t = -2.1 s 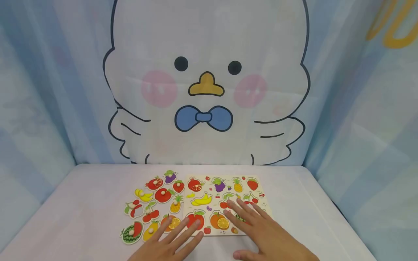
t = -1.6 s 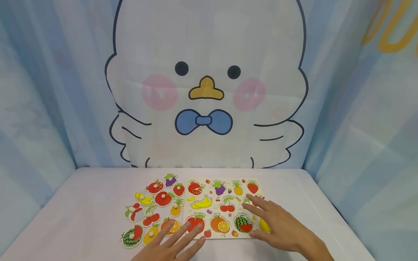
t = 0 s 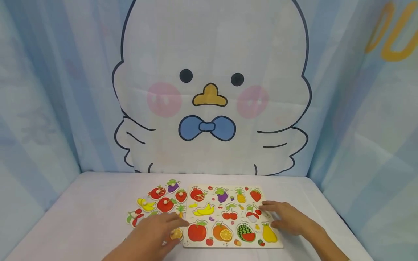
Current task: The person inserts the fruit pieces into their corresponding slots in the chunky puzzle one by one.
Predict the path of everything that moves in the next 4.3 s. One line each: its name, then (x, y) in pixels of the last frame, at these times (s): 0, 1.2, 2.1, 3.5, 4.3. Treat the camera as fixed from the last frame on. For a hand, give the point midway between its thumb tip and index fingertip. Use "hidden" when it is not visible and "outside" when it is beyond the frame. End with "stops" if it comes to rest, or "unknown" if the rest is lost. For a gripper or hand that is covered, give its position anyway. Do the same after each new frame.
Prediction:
red pomegranate puzzle piece: (157, 193) (159, 193) (160, 193) (169, 187) (181, 192)
left hand: (188, 234) (161, 193) (161, 192) (171, 185) (185, 188)

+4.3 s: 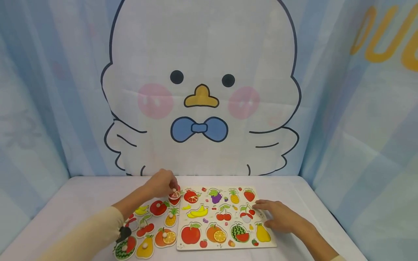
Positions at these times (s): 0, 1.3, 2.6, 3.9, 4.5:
red pomegranate puzzle piece: (174, 194) (191, 198) stops
left hand: (179, 191) (196, 195) (196, 195) (191, 193) (181, 192)

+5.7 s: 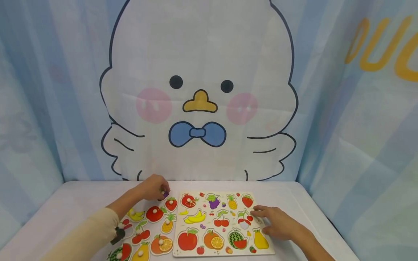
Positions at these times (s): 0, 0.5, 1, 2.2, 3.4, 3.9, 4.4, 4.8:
purple grape puzzle piece: (163, 194) (163, 194) (163, 195) (163, 195) (166, 194) (173, 194) (182, 196) (188, 199)
left hand: (169, 196) (168, 195) (167, 194) (167, 193) (171, 191) (178, 192) (187, 194) (193, 196)

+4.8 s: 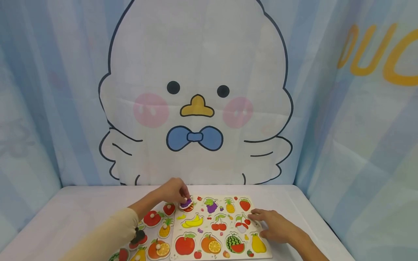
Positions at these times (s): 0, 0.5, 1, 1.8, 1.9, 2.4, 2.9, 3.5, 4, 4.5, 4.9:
purple grape puzzle piece: (185, 203) (192, 204) (199, 205) (209, 206) stops
left hand: (190, 200) (197, 201) (204, 202) (213, 203) (213, 203) (216, 203) (217, 203) (216, 205) (217, 206) (211, 204) (201, 206)

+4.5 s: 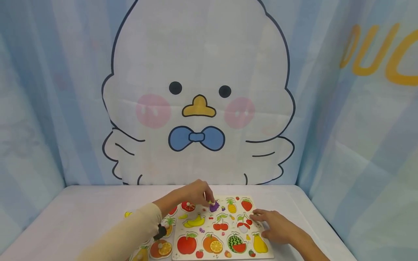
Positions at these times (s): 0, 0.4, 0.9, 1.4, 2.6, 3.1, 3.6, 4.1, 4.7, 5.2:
yellow pineapple puzzle piece: (168, 230) (168, 230) (168, 230) (168, 230) (167, 229) (166, 229) (165, 229) (168, 226) (176, 222) (188, 219)
left hand: (213, 204) (203, 206) (189, 214) (176, 223) (171, 225) (171, 225) (170, 224) (173, 222) (181, 217) (192, 214)

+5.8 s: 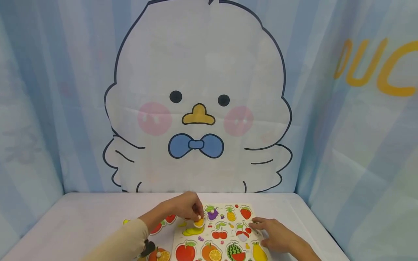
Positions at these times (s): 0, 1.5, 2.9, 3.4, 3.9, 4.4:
yellow pineapple puzzle piece: (199, 221) (221, 216) (231, 216) stops
left hand: (203, 218) (224, 213) (233, 212) (234, 213) stops

